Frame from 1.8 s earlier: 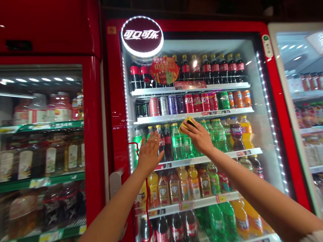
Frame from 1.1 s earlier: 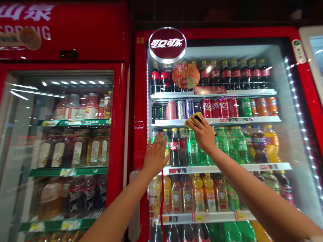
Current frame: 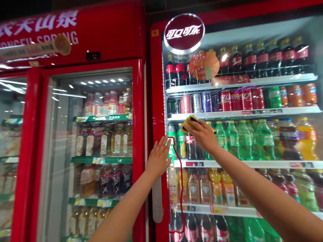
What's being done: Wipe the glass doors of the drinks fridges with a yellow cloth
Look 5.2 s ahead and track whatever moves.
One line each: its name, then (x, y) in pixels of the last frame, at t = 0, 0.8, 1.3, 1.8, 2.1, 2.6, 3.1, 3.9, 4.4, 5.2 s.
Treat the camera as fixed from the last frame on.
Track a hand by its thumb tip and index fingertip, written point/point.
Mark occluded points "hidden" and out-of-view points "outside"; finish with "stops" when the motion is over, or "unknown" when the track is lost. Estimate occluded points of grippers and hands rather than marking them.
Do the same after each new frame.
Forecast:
yellow and black cleaning cloth: (191, 124) (171, 117) (171, 135) (166, 136) (163, 129) (160, 127) (164, 145) (180, 142) (182, 151) (210, 144)
left hand: (169, 156)/(171, 139) (164, 160)/(166, 144) (159, 165)/(163, 147) (163, 168)/(164, 153) (166, 172)/(164, 155) (165, 175)/(164, 157) (164, 181)/(159, 161) (166, 176)/(162, 156) (171, 166)/(167, 148) (187, 163)/(187, 144)
right hand: (191, 130)/(182, 126) (169, 125)/(162, 118) (170, 144)/(162, 140) (163, 142)/(157, 140) (161, 136)/(154, 133) (159, 134)/(152, 130) (162, 150)/(155, 148) (177, 149)/(170, 140) (181, 156)/(172, 148) (207, 155)/(199, 142)

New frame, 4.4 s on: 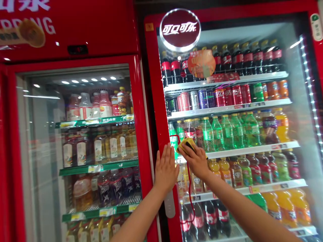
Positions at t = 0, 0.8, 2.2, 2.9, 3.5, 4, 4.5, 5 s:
yellow and black cleaning cloth: (187, 147) (212, 137) (251, 133) (253, 126) (282, 122) (286, 123) (291, 123) (303, 120)
left hand: (178, 163)/(174, 145) (192, 157)/(191, 140) (225, 148)/(226, 134) (234, 149)/(238, 135) (246, 147)/(253, 132) (257, 145)/(265, 130) (266, 142)/(276, 126) (277, 142)/(286, 127)
right hand: (186, 151)/(177, 145) (210, 147)/(203, 137) (248, 143)/(243, 130) (254, 137)/(249, 122) (276, 132)/(277, 118) (284, 131)/(281, 121) (291, 131)/(287, 121) (304, 131)/(301, 116)

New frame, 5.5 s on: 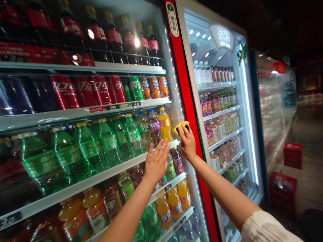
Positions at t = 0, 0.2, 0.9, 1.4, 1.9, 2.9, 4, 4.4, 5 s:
yellow and black cleaning cloth: (182, 128) (185, 119) (192, 131) (197, 144) (195, 142) (183, 132) (171, 158) (158, 167) (159, 168)
left hand: (166, 158)/(170, 143) (169, 156)/(174, 141) (175, 161)/(180, 147) (174, 170)/(178, 155) (169, 176)/(172, 161) (164, 181)/(161, 164) (149, 191)/(142, 173) (144, 196)/(137, 177) (126, 211)/(119, 187)
right hand: (184, 138)/(179, 125) (187, 131)/(180, 120) (193, 139)/(189, 128) (196, 153)/(193, 140) (195, 155)/(191, 142) (184, 145)/(180, 132) (176, 172)/(166, 158) (167, 179)/(154, 168) (163, 182)/(152, 168)

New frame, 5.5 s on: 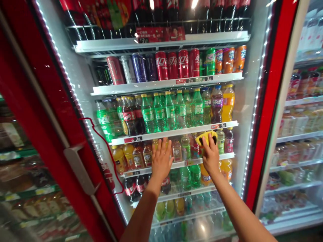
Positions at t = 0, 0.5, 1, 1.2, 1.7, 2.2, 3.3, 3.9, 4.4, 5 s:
yellow and black cleaning cloth: (206, 138) (195, 138) (183, 138) (168, 145) (159, 150) (151, 155) (120, 154) (109, 156) (108, 159) (112, 177)
left hand: (174, 156)/(171, 140) (165, 160)/(163, 144) (157, 163)/(152, 146) (155, 164)/(150, 147) (144, 166)/(138, 150) (133, 171)/(126, 155) (104, 187)/(94, 174) (99, 195)/(90, 181) (96, 200)/(87, 187) (92, 209)/(88, 192)
right hand: (204, 150)/(200, 136) (195, 150)/(189, 137) (181, 150)/(175, 137) (171, 154)/(160, 145) (162, 159)/(149, 151) (154, 163)/(141, 156) (115, 165)/(104, 159) (104, 169)/(90, 164) (100, 174)/(89, 170) (107, 189)/(96, 189)

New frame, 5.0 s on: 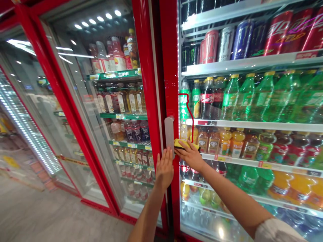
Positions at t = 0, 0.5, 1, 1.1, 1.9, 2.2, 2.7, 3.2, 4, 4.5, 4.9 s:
yellow and black cleaning cloth: (184, 145) (188, 150) (187, 152) (194, 150) (214, 151) (217, 152) (252, 149) (274, 157) (311, 160) outside outside
left hand: (171, 164)/(172, 150) (172, 171)/(174, 155) (172, 170)/(175, 156) (174, 170)/(175, 156) (187, 168)/(188, 155) (196, 169)/(199, 155) unknown
right hand: (179, 153)/(172, 150) (186, 159)/(178, 152) (188, 163)/(181, 159) (191, 162)/(184, 155) (211, 163)/(205, 153) (220, 164)/(211, 154) (249, 164)/(244, 148) (267, 169)/(264, 153) (302, 173)/(303, 156) outside outside

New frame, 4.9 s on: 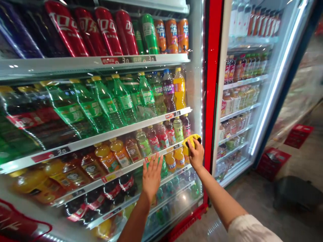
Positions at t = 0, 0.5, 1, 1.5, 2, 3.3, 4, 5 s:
yellow and black cleaning cloth: (192, 141) (202, 138) (206, 138) (208, 136) (203, 144) (173, 167) (153, 181) (89, 216)
left hand: (157, 171)/(162, 157) (167, 166)/(172, 152) (174, 163)/(181, 152) (175, 163)/(182, 152) (172, 169)/(178, 159) (127, 210)/(135, 190) (109, 227)/(117, 202) outside/(64, 239)
right hand: (190, 151)/(187, 141) (201, 146)/(196, 138) (206, 147)/(203, 134) (207, 148)/(206, 134) (200, 158)/(201, 144) (169, 181)/(169, 166) (154, 194)/(147, 179) (98, 228)/(75, 222)

